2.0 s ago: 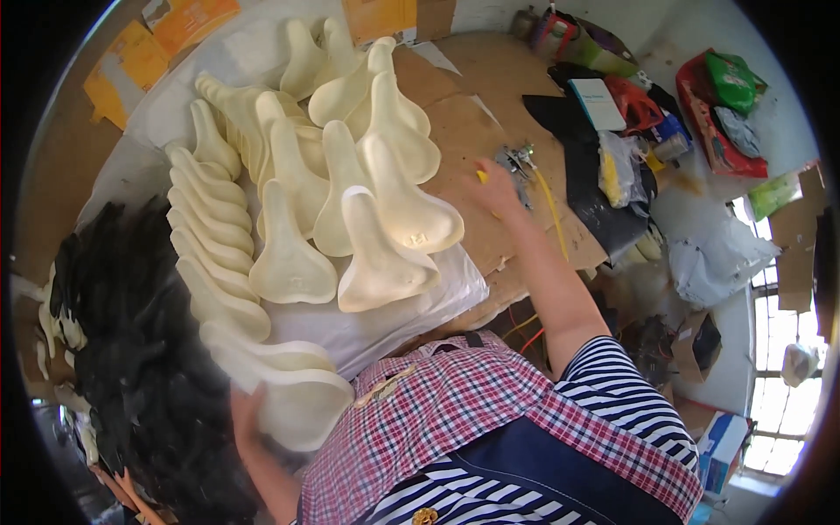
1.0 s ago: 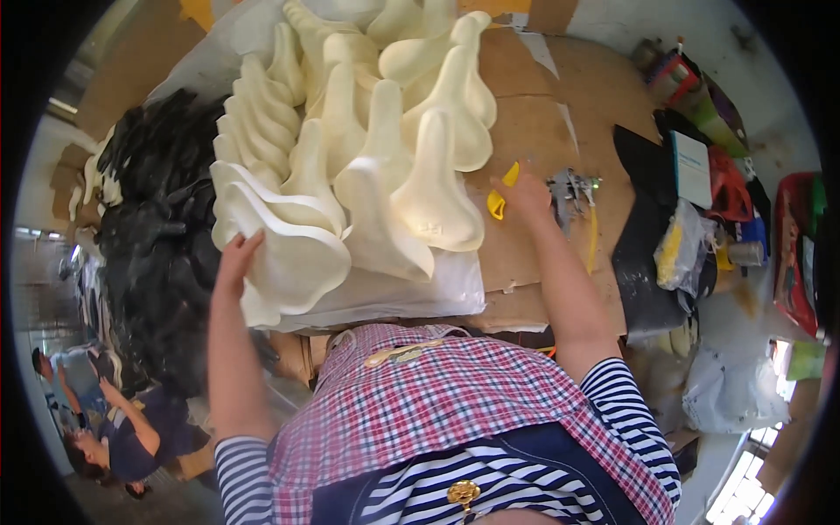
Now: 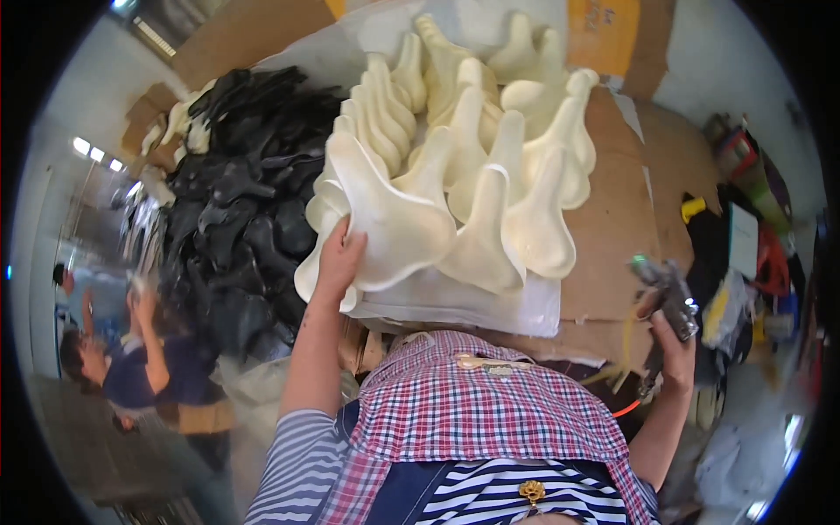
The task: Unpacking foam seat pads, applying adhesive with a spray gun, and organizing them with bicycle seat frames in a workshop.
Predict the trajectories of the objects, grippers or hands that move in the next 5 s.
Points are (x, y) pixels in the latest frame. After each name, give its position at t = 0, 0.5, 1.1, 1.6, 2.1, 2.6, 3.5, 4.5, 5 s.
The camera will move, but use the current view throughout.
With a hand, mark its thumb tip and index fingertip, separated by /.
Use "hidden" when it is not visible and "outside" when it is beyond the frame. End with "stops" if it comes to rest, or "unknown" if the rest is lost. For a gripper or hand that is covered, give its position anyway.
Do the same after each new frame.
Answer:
metal spray gun with green nozzle: (671, 294) (538, 429) (449, 449) (456, 426) (397, 445) (372, 429) (310, 387) (273, 350) (273, 328)
bunch of cream foam seat pads: (391, 228) (424, 216) hidden hidden hidden hidden hidden hidden hidden
cream foam seat pad: hidden hidden (403, 229) (408, 224) (336, 187) (401, 209) hidden hidden hidden
cream foam seat pad: (311, 273) (311, 273) (311, 273) (311, 273) (311, 273) (311, 273) (336, 282) (323, 201) (351, 186)
left hand: (365, 234)/(358, 214) (389, 213)/(390, 195) (347, 207)/(346, 212) (373, 241)/(377, 222) (303, 203)/(305, 189) (367, 217)/(374, 211) (337, 279)/(345, 257) (333, 198)/(336, 196) (355, 186)/(358, 174)
right hand: (654, 319)/(663, 276) (496, 442)/(537, 374) (436, 468)/(473, 417) (442, 445)/(473, 389) (391, 460)/(419, 415) (371, 445)/(402, 410) (318, 413)/(334, 372) (283, 379)/(317, 336) (283, 359)/(321, 321)

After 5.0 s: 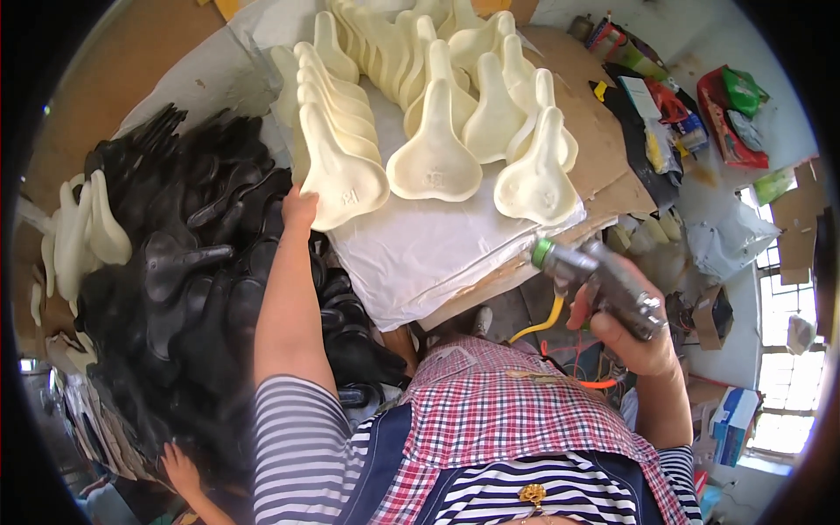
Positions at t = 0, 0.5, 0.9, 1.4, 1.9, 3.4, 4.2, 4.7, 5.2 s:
metal spray gun with green nozzle: (608, 282) (657, 287) (620, 295) (616, 254) (683, 324) (702, 221) (710, 223) (714, 208) (660, 173)
cream foam seat pad: (341, 181) (404, 126) (428, 121) hidden hidden hidden hidden hidden hidden
cream foam seat pad: (535, 184) (535, 184) (535, 184) (535, 184) (535, 184) (576, 165) (538, 129) (569, 155) hidden
cream foam seat pad: hidden hidden hidden (334, 155) (344, 121) hidden hidden hidden hidden
left hand: (310, 197)/(303, 185) (343, 146)/(345, 142) (344, 133)/(342, 137) (291, 176)/(278, 166) (317, 143)/(313, 141) (544, 160)/(532, 148) (505, 129)/(498, 131) (542, 151)/(531, 146) unknown
right hand: (592, 327)/(589, 259) (643, 315)/(647, 265) (609, 323)/(609, 273) (594, 294)/(594, 224) (671, 348)/(677, 309) (707, 236)/(691, 211) (712, 236)/(700, 211) (712, 225)/(700, 196) (666, 189)/(645, 173)

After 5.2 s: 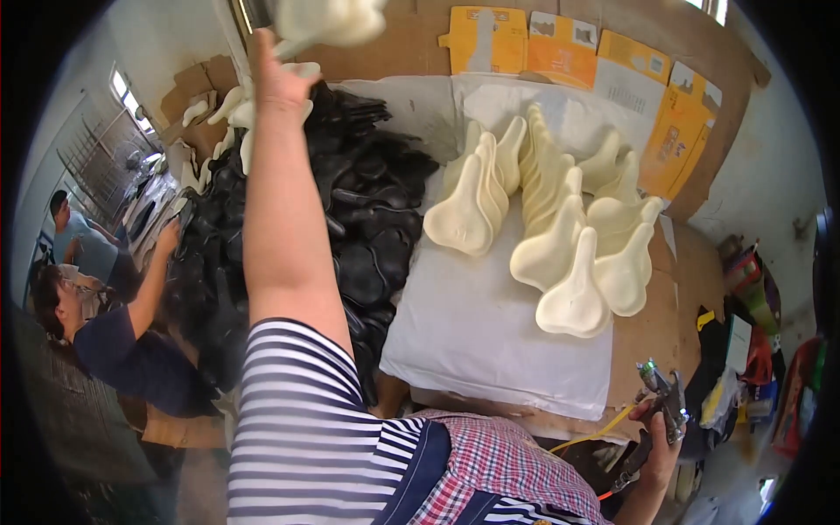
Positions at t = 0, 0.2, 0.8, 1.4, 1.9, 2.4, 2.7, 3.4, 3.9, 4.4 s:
metal spray gun with green nozzle: (667, 399) (656, 393) (658, 465) (698, 424) (681, 373) (635, 344) (637, 375) (696, 346) (724, 371) (678, 381)
cream foam seat pad: (574, 299) (574, 299) (585, 294) (640, 246) (628, 269) hidden hidden hidden hidden hidden
cream foam seat pad: (459, 220) (459, 220) (459, 220) (459, 220) (459, 220) (459, 220) (469, 210) (499, 197) hidden hidden
cream foam seat pad: (543, 252) (543, 252) (543, 252) (543, 252) (543, 252) (543, 252) (543, 252) (543, 252) (575, 243) (615, 243)
left hand: (275, 32)/(284, 41) (364, 105)/(355, 101) (556, 300)/(557, 288) (592, 240)/(592, 237) (589, 257)/(582, 258) (309, 133)/(303, 131) (497, 234)/(496, 223) (482, 207)/(478, 200) (544, 234)/(526, 213) (583, 240)/(580, 227)
right hand: (659, 415)/(657, 394) (641, 410)/(640, 386) (635, 477)/(660, 449) (686, 429)/(693, 413) (674, 386)/(669, 374) (624, 361)/(625, 334) (618, 388)/(628, 365) (678, 359)/(691, 333) (713, 375)/(724, 360) (667, 387)/(676, 373)

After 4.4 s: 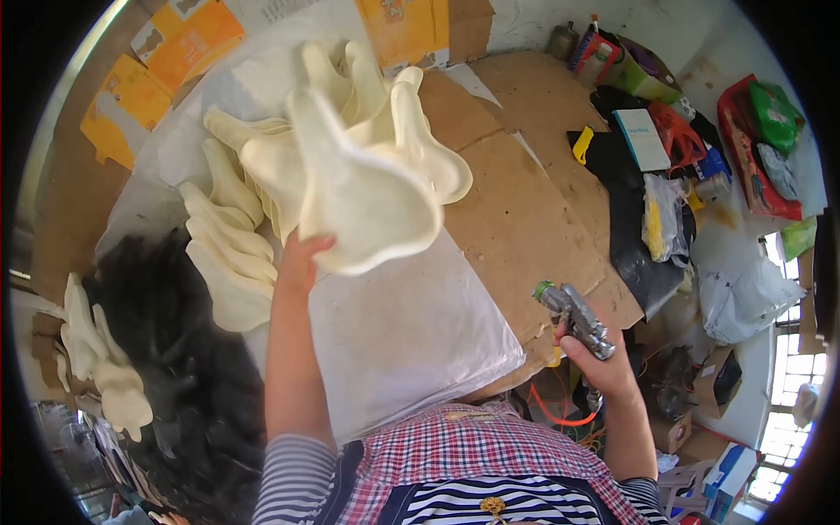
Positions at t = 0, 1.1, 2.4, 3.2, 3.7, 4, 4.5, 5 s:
metal spray gun with green nozzle: (577, 318) (352, 376) (328, 386) (294, 362) (265, 314) (250, 301) (277, 312) (240, 265)
cream foam seat pad: (234, 291) (234, 291) (242, 277) (232, 255) (177, 254) (218, 241) (76, 364) hidden
left hand: (330, 237)/(324, 210) (88, 384)/(91, 371) (228, 285)/(228, 272) (217, 264)/(214, 259) (172, 269)/(173, 263) (213, 252)/(217, 247) (91, 385)/(95, 382) (205, 224)/(199, 214)
right hand: (565, 344)/(569, 302) (353, 407)/(340, 361) (327, 421)/(321, 365) (300, 400)/(286, 344) (264, 349)/(259, 296) (254, 353)/(247, 275) (271, 344)/(280, 294) (237, 317)/(247, 233)

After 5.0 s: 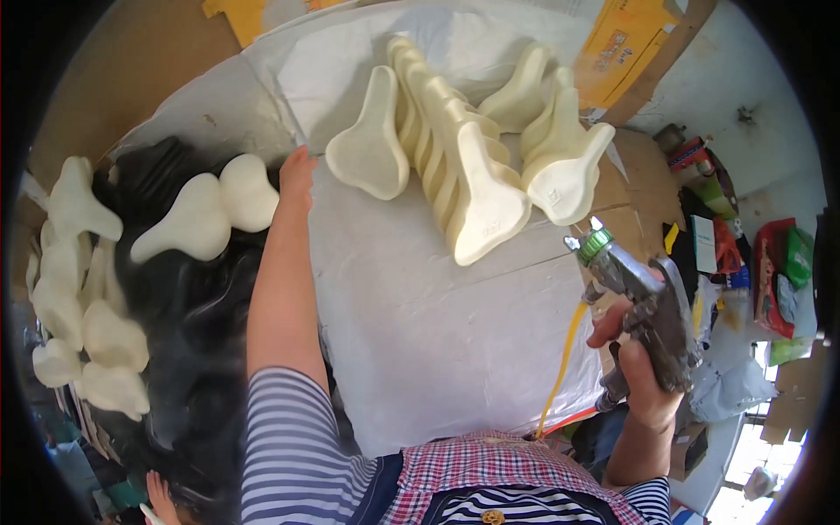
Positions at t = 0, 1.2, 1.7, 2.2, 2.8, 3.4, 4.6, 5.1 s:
metal spray gun with green nozzle: (646, 302) (695, 412) (735, 366) (704, 357) (706, 336) (700, 326) (704, 279) (666, 293)
cream foam seat pad: hidden hidden hidden (554, 198) (554, 198) (584, 184) (599, 177) (599, 176)
left hand: (311, 162)/(302, 147) (303, 228)/(302, 221) (429, 223)/(416, 211) (533, 185)/(517, 156) (356, 190)/(346, 182) (458, 158)/(447, 149) (475, 190)/(453, 157) (529, 170)/(521, 152)
right hand: (615, 350)/(639, 269) (668, 441)/(685, 389) (724, 380)/(730, 351) (699, 378)/(698, 342) (696, 364)/(701, 318) (691, 345)/(694, 313) (697, 290)/(693, 267) (662, 311)/(656, 291)

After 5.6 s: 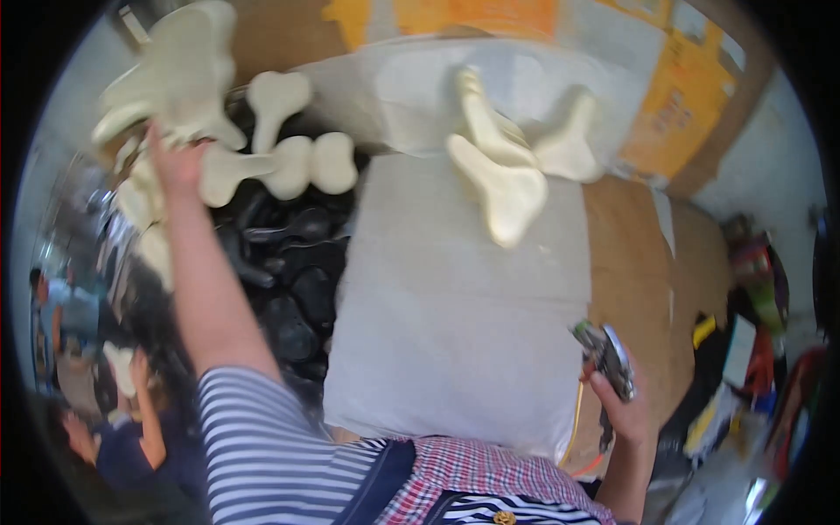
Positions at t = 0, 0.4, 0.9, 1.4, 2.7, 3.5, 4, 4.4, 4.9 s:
metal spray gun with green nozzle: (608, 357) (635, 338) (640, 318) (672, 328) (666, 359) (658, 348) (626, 332) (644, 303) (648, 271)
cream foam seat pad: (505, 193) (505, 193) (396, 203) (495, 159) (560, 189) (588, 190) hidden hidden hidden
cream foam seat pad: hidden hidden hidden hidden hidden (497, 127) (497, 127) (482, 130) (400, 148)
left hand: (158, 122)/(175, 119) (465, 213)/(457, 203) (373, 230)/(368, 217) (457, 170)/(456, 157) (520, 158)/(525, 146) (563, 172)/(556, 162) (221, 74)/(230, 74) (451, 153)/(441, 137) (357, 182)/(349, 174)
right hand: (591, 378)/(600, 341) (612, 361)/(630, 317) (614, 341)/(629, 299) (649, 344)/(666, 310) (651, 379)/(665, 342) (648, 367)/(647, 348) (609, 352)/(620, 311) (616, 334)/(639, 276) (619, 303)/(638, 248)

